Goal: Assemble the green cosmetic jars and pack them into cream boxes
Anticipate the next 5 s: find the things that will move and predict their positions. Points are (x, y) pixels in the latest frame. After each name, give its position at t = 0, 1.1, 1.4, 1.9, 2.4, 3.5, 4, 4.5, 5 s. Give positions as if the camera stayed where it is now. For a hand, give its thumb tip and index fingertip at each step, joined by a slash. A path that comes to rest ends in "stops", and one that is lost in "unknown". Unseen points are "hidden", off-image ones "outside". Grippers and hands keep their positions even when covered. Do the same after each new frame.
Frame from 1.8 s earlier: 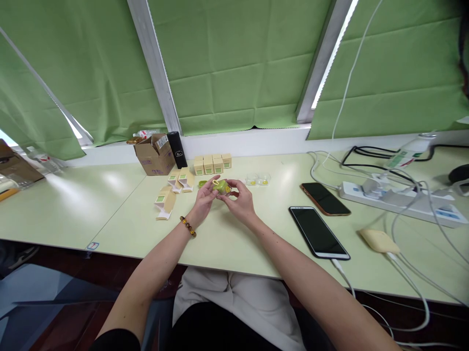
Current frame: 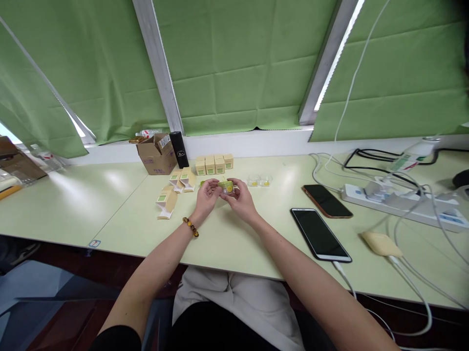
green jar lid: (229, 186) (224, 186) (228, 194) (228, 200) stops
clear cosmetic jar base: (225, 190) (226, 191) (227, 199) (228, 206) stops
cream packaging box: (167, 201) (167, 201) (167, 201) (167, 201) hidden (235, 174) (229, 175) (223, 194) (219, 180)
left hand: (222, 187)/(218, 182) (226, 193)/(221, 182) (226, 201)/(227, 190) (228, 208)/(228, 194) (181, 191)/(170, 180) (222, 182)/(216, 169) (223, 189)/(211, 169) (219, 193)/(216, 190) (218, 188)/(207, 169)
right hand: (221, 194)/(227, 181) (230, 197)/(231, 179) (246, 192)/(249, 178) (245, 192)/(248, 180) (245, 188)/(249, 179) (240, 178)/(242, 175) (230, 188)/(233, 175) (229, 195)/(230, 185) (230, 194)/(239, 175)

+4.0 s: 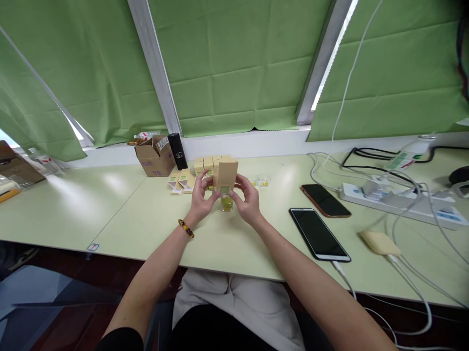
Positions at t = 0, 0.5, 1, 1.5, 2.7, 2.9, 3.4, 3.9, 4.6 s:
cream packaging box: (227, 176) (222, 195) (217, 182) (219, 185) (224, 189) (225, 187) (220, 186) (219, 183) (220, 179)
left hand: (221, 191)/(209, 171) (218, 194)/(215, 191) (216, 189)/(205, 171) (215, 185)/(211, 178) (219, 190)/(220, 180) (221, 196)/(222, 176) (219, 190)/(216, 178) (217, 187)/(214, 180) (220, 189)/(215, 181)
right hand: (228, 189)/(231, 176) (228, 196)/(228, 187) (228, 195)/(237, 176) (226, 195)/(222, 182) (226, 187)/(225, 179) (228, 185)/(229, 176) (227, 188)/(223, 177) stops

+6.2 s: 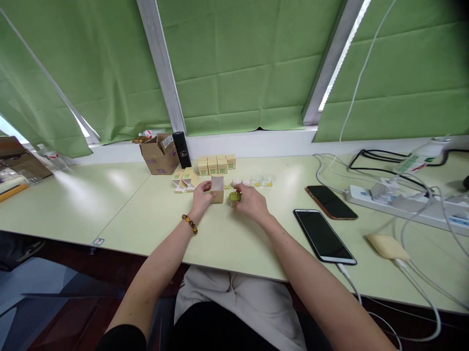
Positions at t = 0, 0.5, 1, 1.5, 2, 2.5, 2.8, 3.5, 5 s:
green jar lid: (234, 196) (236, 195) (243, 181) (231, 182) (230, 189) (227, 196) (228, 198) (229, 198) hidden
clear cosmetic jar base: (234, 203) (236, 201) (240, 186) (229, 188) hidden hidden hidden hidden hidden
cream packaging box: (217, 192) (221, 194) (224, 196) (229, 201) stops
left hand: (217, 194)/(213, 183) (218, 189)/(217, 185) (220, 189)/(222, 181) (223, 191)/(228, 184) (218, 195)/(226, 184) (220, 195)/(227, 184) (220, 196)/(227, 185) (220, 195)/(227, 184) (222, 196)/(224, 192)
right hand: (237, 203)/(234, 189) (240, 201)/(237, 190) (243, 185)/(244, 179) (232, 187)/(233, 179) (233, 195)/(231, 187) (233, 192)/(229, 193) (231, 194)/(228, 197) (240, 185)/(239, 183) (236, 191)/(234, 190)

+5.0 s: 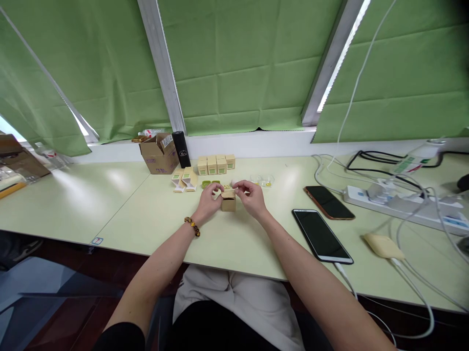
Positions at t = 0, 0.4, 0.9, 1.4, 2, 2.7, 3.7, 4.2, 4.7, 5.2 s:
cream packaging box: (229, 201) (229, 201) (228, 203) (228, 202) (228, 201) (228, 199) (229, 197) (229, 193) (236, 166) hidden
left hand: (221, 196)/(223, 192) (223, 193)/(224, 191) (223, 197)/(224, 196) (222, 200)/(224, 200) (218, 196)/(225, 191) (216, 196)/(221, 188) (227, 201)/(227, 183) (227, 193)/(234, 179) (235, 167)/(238, 159) (237, 177)/(238, 173)
right hand: (236, 190)/(234, 190) (234, 193)/(233, 193) (233, 196)/(231, 196) (234, 199)/(232, 199) (237, 202)/(232, 193) (237, 190)/(236, 184) (242, 195)/(238, 197) (240, 195)/(238, 196) stops

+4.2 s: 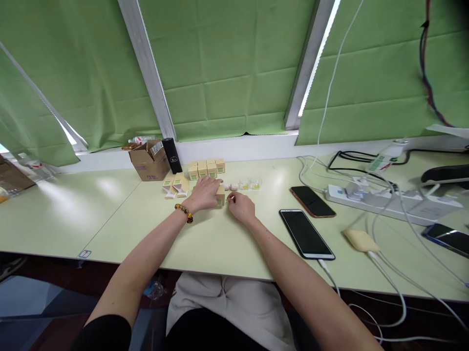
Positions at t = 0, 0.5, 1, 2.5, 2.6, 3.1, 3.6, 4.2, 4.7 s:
cream packaging box: (219, 197) (226, 171) hidden (221, 169) stops
green jar lid: (206, 188) (206, 188) (206, 188) (206, 188) (206, 189) (210, 191) (209, 193) (210, 196) (211, 199)
left hand: (217, 197)/(223, 183) (225, 171)/(227, 163) (228, 181)/(228, 177) (206, 194)/(202, 184) (207, 194)/(204, 184) (208, 197)/(211, 188) (213, 197)/(211, 188) (205, 188)/(208, 205) (212, 192)/(212, 202)
right hand: (231, 199)/(228, 200) (230, 200)/(228, 199) (229, 200)/(227, 198) (229, 202)/(226, 202) (229, 202)/(226, 202) (228, 202)/(225, 200) (224, 202)/(222, 192) (216, 203)/(214, 189) (212, 202)/(215, 192)

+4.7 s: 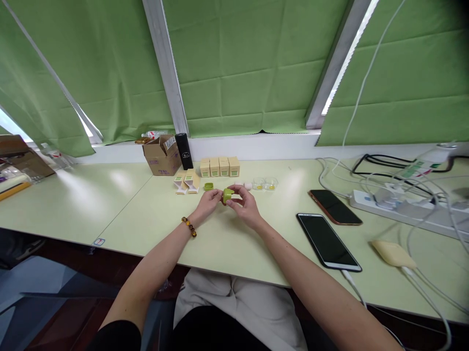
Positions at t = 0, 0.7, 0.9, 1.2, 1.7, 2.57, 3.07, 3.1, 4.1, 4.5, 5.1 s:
green jar lid: (227, 196) (216, 189) (216, 189) (217, 189) (217, 188) (220, 189) (224, 193) (225, 193) (227, 197) stops
left hand: (226, 190)/(225, 200) (221, 196)/(218, 181) (221, 197)/(217, 183) (221, 196)/(217, 183) (220, 196)/(218, 182) (222, 194)/(218, 182) (225, 200)/(226, 185) (225, 200)/(226, 186) (231, 204)/(231, 189) (233, 205)/(231, 190) (233, 208)/(231, 191)
right hand: (226, 200)/(229, 190) (238, 197)/(232, 189) (239, 195)/(234, 192) (236, 191)/(232, 192) (237, 192)/(233, 193) (239, 197)/(232, 197) (236, 193)/(234, 192) (236, 194)/(234, 192) (234, 197)/(229, 195) (234, 197)/(229, 197) (232, 198)/(228, 202)

